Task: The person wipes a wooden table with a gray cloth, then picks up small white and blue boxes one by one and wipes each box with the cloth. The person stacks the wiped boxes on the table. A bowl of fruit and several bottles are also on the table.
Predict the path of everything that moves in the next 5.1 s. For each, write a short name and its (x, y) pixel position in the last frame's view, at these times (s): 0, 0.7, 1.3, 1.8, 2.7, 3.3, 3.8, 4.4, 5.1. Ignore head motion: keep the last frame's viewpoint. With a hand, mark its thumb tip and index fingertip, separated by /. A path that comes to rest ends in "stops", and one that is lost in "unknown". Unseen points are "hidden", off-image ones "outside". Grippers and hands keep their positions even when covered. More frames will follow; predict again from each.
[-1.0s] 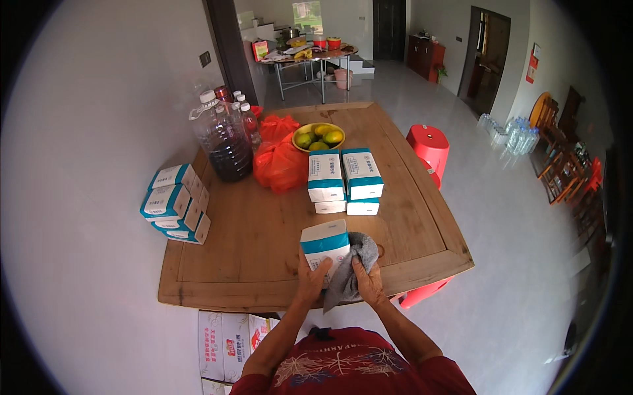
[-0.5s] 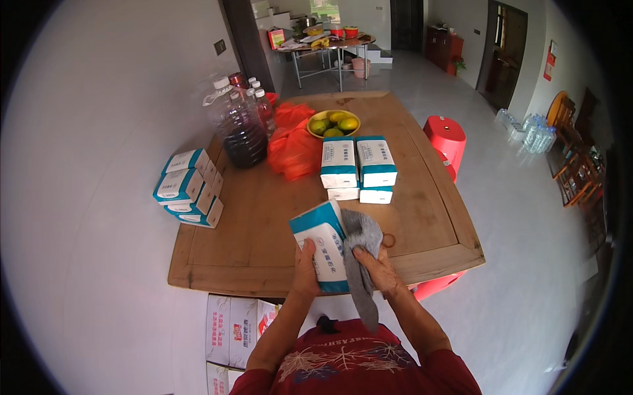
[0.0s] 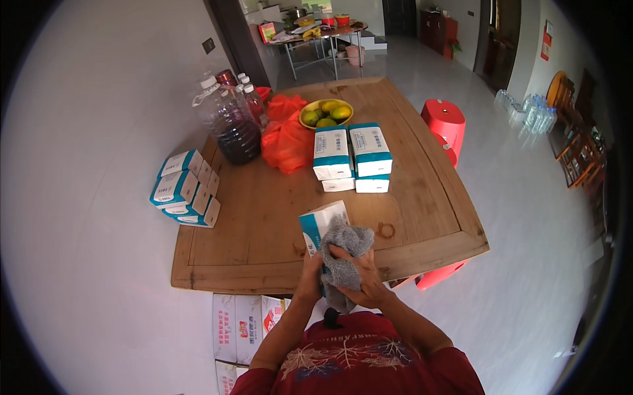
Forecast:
white and teal tissue pack: (323, 232) (325, 270) (304, 231) (305, 225) (303, 223) (305, 227) (313, 229) (319, 257) (296, 245)
gray cloth: (343, 255) (345, 245) (349, 253) (346, 243) (349, 242) (350, 248) (345, 253) (337, 226) (312, 235)
left hand: (319, 250)/(329, 236) (337, 287)/(327, 234) (296, 238)/(305, 222) (315, 233)/(308, 221) (304, 226)/(298, 220) (284, 230)/(305, 220) (319, 239)/(318, 221) (312, 253)/(326, 242) (279, 241)/(306, 231)
right hand: (337, 285)/(334, 248) (344, 260)/(337, 237) (342, 251)/(336, 241) (340, 250)/(345, 221) (340, 242)/(350, 224) (340, 247)/(344, 230) (341, 267)/(338, 249) (330, 211)/(327, 208) (312, 250)/(302, 225)

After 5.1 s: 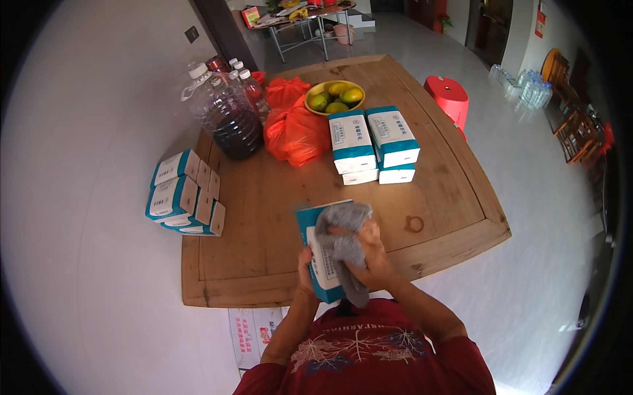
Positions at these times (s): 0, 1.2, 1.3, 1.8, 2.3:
white and teal tissue pack: (322, 250) (323, 215) (324, 207) (318, 223) (337, 230)
gray cloth: (344, 242) (321, 253) (325, 240) (354, 243) (367, 229)
left hand: (304, 249)/(330, 233) (300, 215)/(337, 212) (305, 220)/(336, 215) (287, 228)/(316, 206) (319, 231)/(327, 222)
right hand: (344, 258)/(333, 232) (327, 278)/(316, 260) (330, 268)/(320, 248) (354, 268)/(341, 237) (359, 220)/(360, 188)

